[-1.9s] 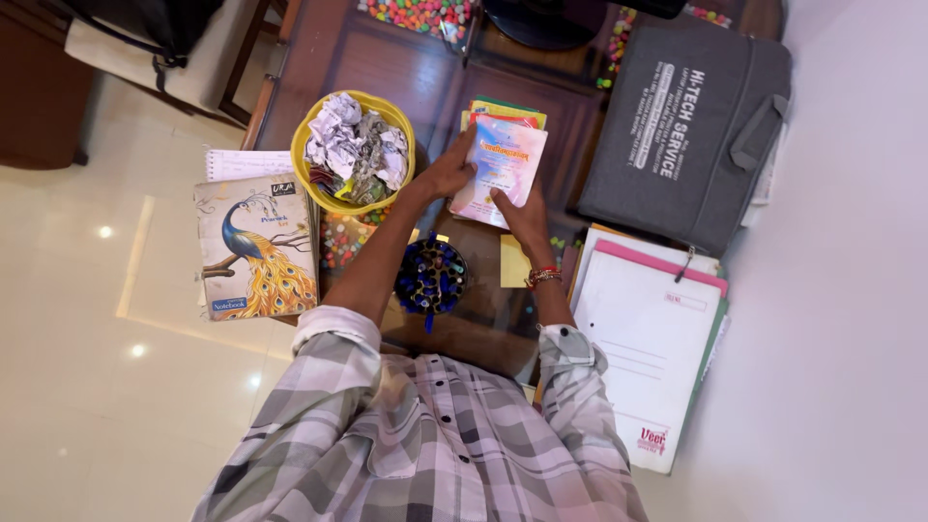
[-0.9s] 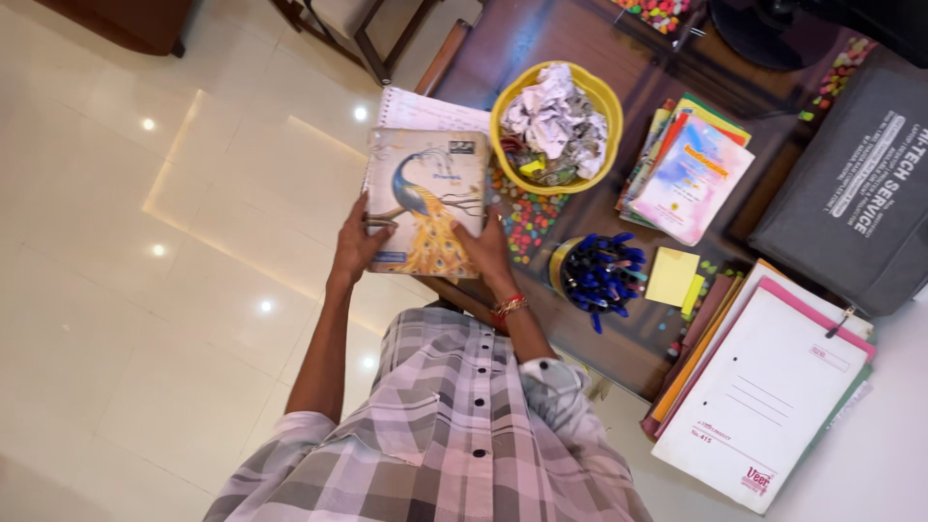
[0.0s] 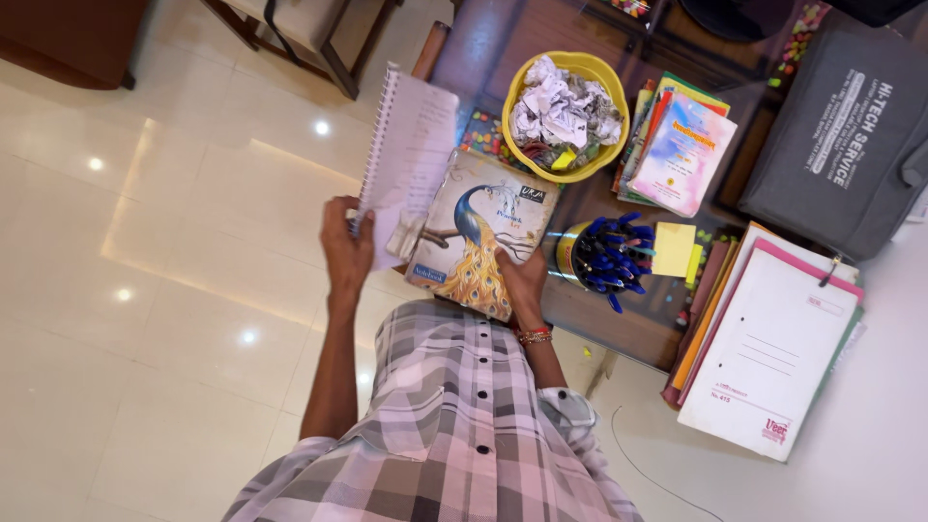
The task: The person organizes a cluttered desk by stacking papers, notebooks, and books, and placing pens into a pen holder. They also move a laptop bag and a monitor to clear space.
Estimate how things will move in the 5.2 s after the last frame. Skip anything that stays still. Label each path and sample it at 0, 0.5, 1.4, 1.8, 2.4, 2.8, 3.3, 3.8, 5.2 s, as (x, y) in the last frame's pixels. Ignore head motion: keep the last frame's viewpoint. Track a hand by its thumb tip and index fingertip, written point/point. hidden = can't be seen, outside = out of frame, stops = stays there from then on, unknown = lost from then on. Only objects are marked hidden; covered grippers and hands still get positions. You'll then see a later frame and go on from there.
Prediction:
white spiral notebook: (406, 167) (423, 136) (921, 216) (915, 154) (914, 162) stops
peacock cover notebook: (481, 235) (505, 258) (536, 239) (536, 239) (536, 239) (536, 239) (520, 249) (532, 247) (900, 150)
left hand: (369, 213)/(359, 204) (347, 231)/(313, 227) (863, 246)/(869, 179) (830, 200)/(852, 160) (899, 242)/outside (527, 255)/(523, 238) (484, 271)/(462, 240) (499, 314)/(486, 299) (849, 190)/outside
right hand: (499, 250)/(511, 238) (525, 284)/(578, 231) (924, 291)/outside (911, 206)/outside (910, 215)/outside (647, 325)/(648, 283) (534, 288)/(570, 260) (558, 310)/(595, 258) (874, 237)/outside

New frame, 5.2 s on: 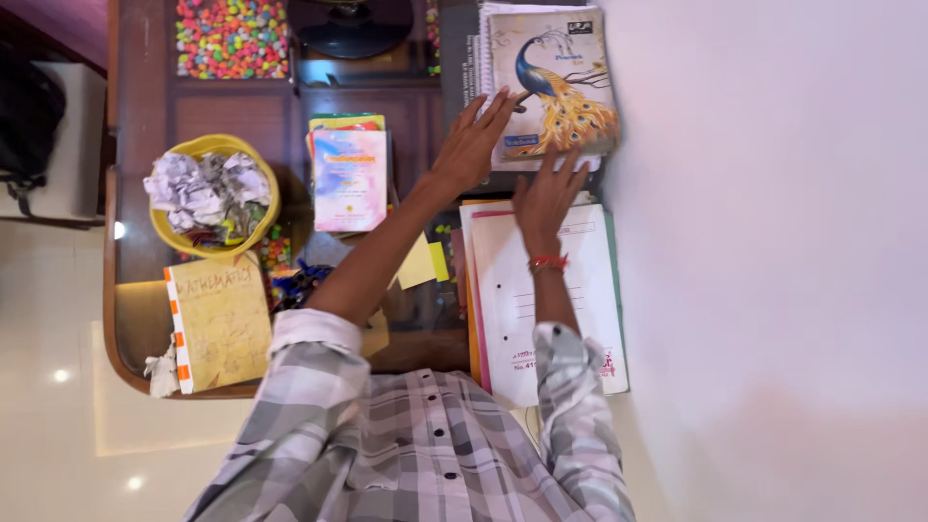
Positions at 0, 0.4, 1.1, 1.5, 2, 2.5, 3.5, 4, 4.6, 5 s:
peacock cover notebook: (551, 84) (590, 106) (590, 106) (590, 106) (590, 106) (590, 106) hidden hidden hidden hidden
yellow Mathematics book: (219, 322) (219, 322) (243, 331) (231, 365) (155, 332) (513, 111) (556, 109) stops
pastel pink and blue book: (349, 180) (349, 180) (349, 180) (349, 180) (349, 180) (349, 180) (349, 180) (360, 202) (373, 213) (492, 166)
left hand: (475, 151)/(510, 95) (299, 258)/(272, 206) (232, 379)/(194, 367) (191, 405)/(178, 387) (122, 429)/(102, 389) (450, 162)/(442, 135) (349, 243)/(368, 209) (332, 251)/(336, 232) (370, 234)/(365, 225) (440, 229)/(438, 177)
right hand: (519, 179)/(552, 142) (315, 298)/(315, 248) (242, 394)/(260, 338) (253, 397)/(267, 331) (241, 435)/(248, 369) (507, 216)/(537, 176) (412, 334)/(410, 315) (368, 228)/(402, 208) (399, 231)/(407, 209) (515, 198)/(543, 181)

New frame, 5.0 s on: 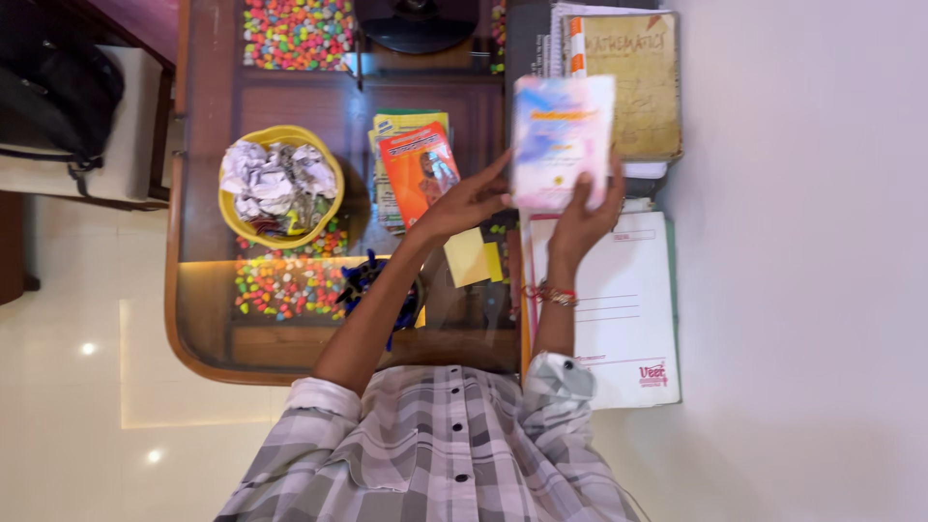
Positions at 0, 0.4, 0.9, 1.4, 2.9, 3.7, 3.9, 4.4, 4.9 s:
pastel pink and blue book: (563, 142) (644, 98) (666, 78) (698, 67) hidden hidden hidden hidden hidden
orange book with woman portrait: (420, 173) (435, 175) (448, 172) (611, 110) (667, 73) hidden hidden hidden hidden
yellow 20 questions booklet: (406, 125) (406, 125) (406, 125) (406, 125) (505, 133) (723, 41) (731, 30) (677, 0) (677, 0)
green book with pink flowers: hidden hidden hidden hidden (479, 113) (479, 113) (479, 113) (437, 156) (533, 57)
left hand: (507, 204)/(504, 153) (438, 185)/(406, 147) (446, 181)/(400, 163) (584, 109)/(572, 84) (483, 131)/(469, 118) (639, 124)/(631, 80) (600, 124)/(589, 77) (428, 191)/(391, 184) (498, 109)/(475, 102)
right hand: (585, 174)/(614, 157) (673, 114)/(691, 100) (627, 112)/(650, 91) (597, 158)/(649, 123) (478, 208)/(508, 147) (676, 145)/(678, 100) (681, 149)/(676, 106) (463, 216)/(467, 181) (510, 174)/(543, 132)

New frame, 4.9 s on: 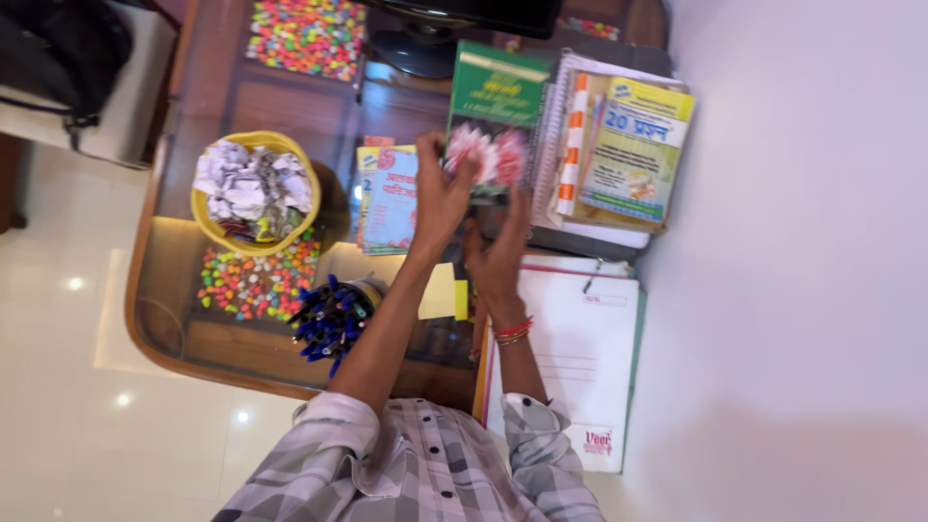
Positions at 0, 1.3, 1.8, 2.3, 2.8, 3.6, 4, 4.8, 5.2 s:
green book with pink flowers: (493, 123) (588, 149) (588, 149) (588, 149) (588, 149) hidden hidden hidden hidden
light blue book: (394, 200) (407, 205) (629, 151) (638, 155) (646, 157) (646, 157) hidden hidden hidden
yellow 20 questions booklet: (365, 177) (365, 177) (365, 177) (365, 177) (383, 197) (558, 129) (650, 147) (628, 145) (628, 145)
red Hindi book: (378, 141) (378, 141) (378, 141) (378, 141) (378, 141) (378, 141) (378, 141) (403, 191) (526, 111)
left hand: (472, 153)/(451, 140) (401, 208)/(376, 195) (581, 186)/(577, 124) (548, 201)/(554, 148) (396, 216)/(351, 203) (514, 164)/(497, 122) (600, 190)/(601, 132) (378, 201)/(357, 201) (468, 146)/(472, 126)
right hand: (474, 219)/(513, 184) (418, 233)/(434, 199) (636, 195)/(654, 178) (633, 199)/(644, 176) (412, 255)/(428, 222) (576, 204)/(590, 182) (661, 202)/(681, 191) (427, 230)/(445, 201) (551, 200)/(583, 173)

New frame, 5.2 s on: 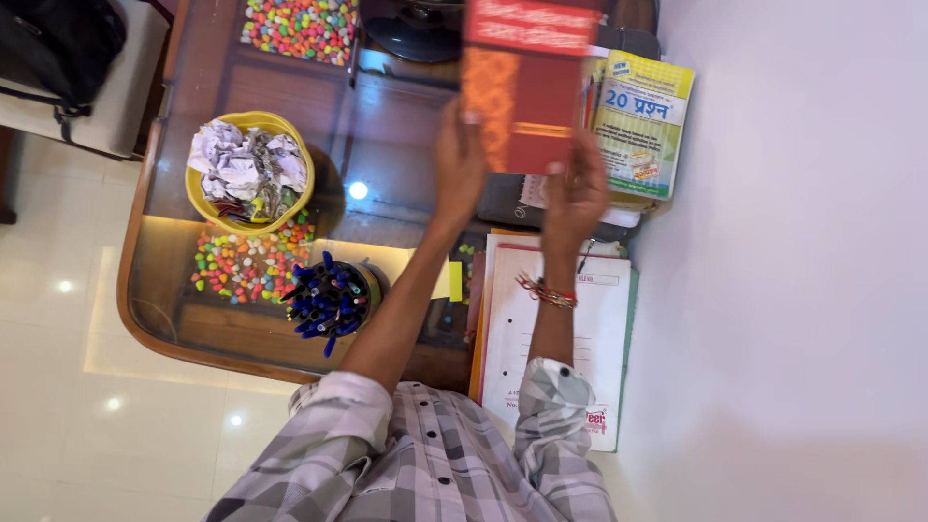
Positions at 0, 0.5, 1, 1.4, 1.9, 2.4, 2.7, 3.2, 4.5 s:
red Hindi book: (525, 80) (650, 131) (686, 112) stops
pen holder full of blue pens: (334, 299) (334, 299) (334, 299) (334, 299) (369, 291) (276, 291) (259, 301) (280, 330) (309, 151)
yellow bin of crumpled paper: (249, 173) (249, 173) (249, 173) (249, 173) (249, 173) (249, 173) (255, 176) (213, 225) (218, 285)
yellow sticky note pad: (441, 281) (449, 274) (457, 268) (451, 272) (469, 274) stops
left hand: (472, 114)/(473, 96) (609, 174)/(605, 133) (462, 293)/(441, 244) (441, 319)/(443, 285) (317, 370)/(327, 341) (281, 341)/(211, 283) (270, 339)/(195, 286) (287, 367)/(232, 336) (290, 190)/(257, 123)
right hand: (554, 165)/(584, 136) (647, 183)/(663, 159) (468, 286)/(485, 259) (450, 316)/(461, 279) (349, 349)/(407, 284) (334, 309)/(316, 278) (307, 228)/(297, 198) (286, 254)/(267, 253) (310, 195)/(342, 143)

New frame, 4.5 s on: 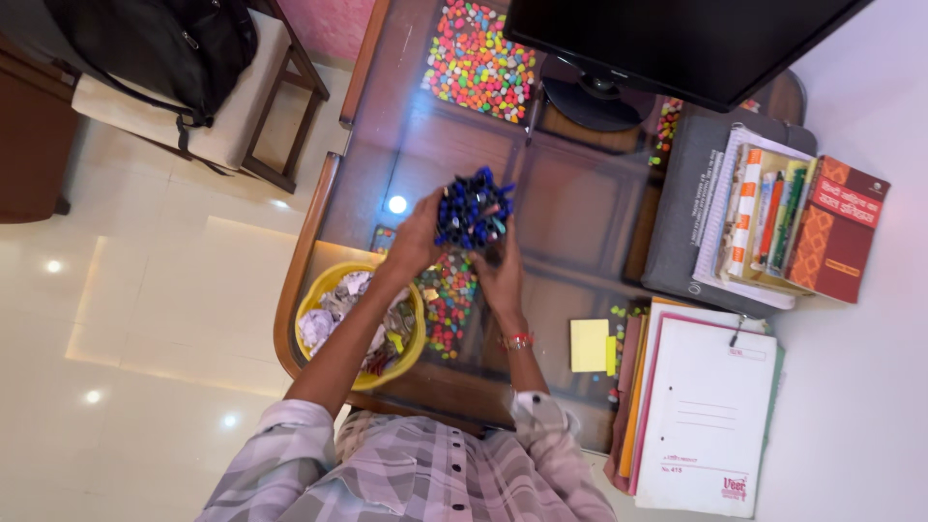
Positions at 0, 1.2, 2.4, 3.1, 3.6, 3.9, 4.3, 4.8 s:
pen holder full of blue pens: (474, 213) (465, 194) stops
blue pen: hidden (506, 217) (543, 232) hidden hidden hidden hidden hidden
black computer monitor: (667, 41) (667, 41) (667, 41) (667, 41) (667, 41) (636, 19) (655, 14) (644, 21)
left hand: (450, 246)/(439, 184) (421, 245)/(428, 215) (432, 306)/(425, 274) (446, 225)/(449, 209) (467, 4)/outside outside (497, 10)/outside (481, 56)/outside
right hand: (471, 256)/(512, 214) (506, 249)/(512, 252) (556, 239)/(562, 228) (565, 198)/(564, 184) (762, 51)/(822, 36) (742, 39)/(776, 19) (760, 53)/(771, 41) (745, 90)/(759, 81)

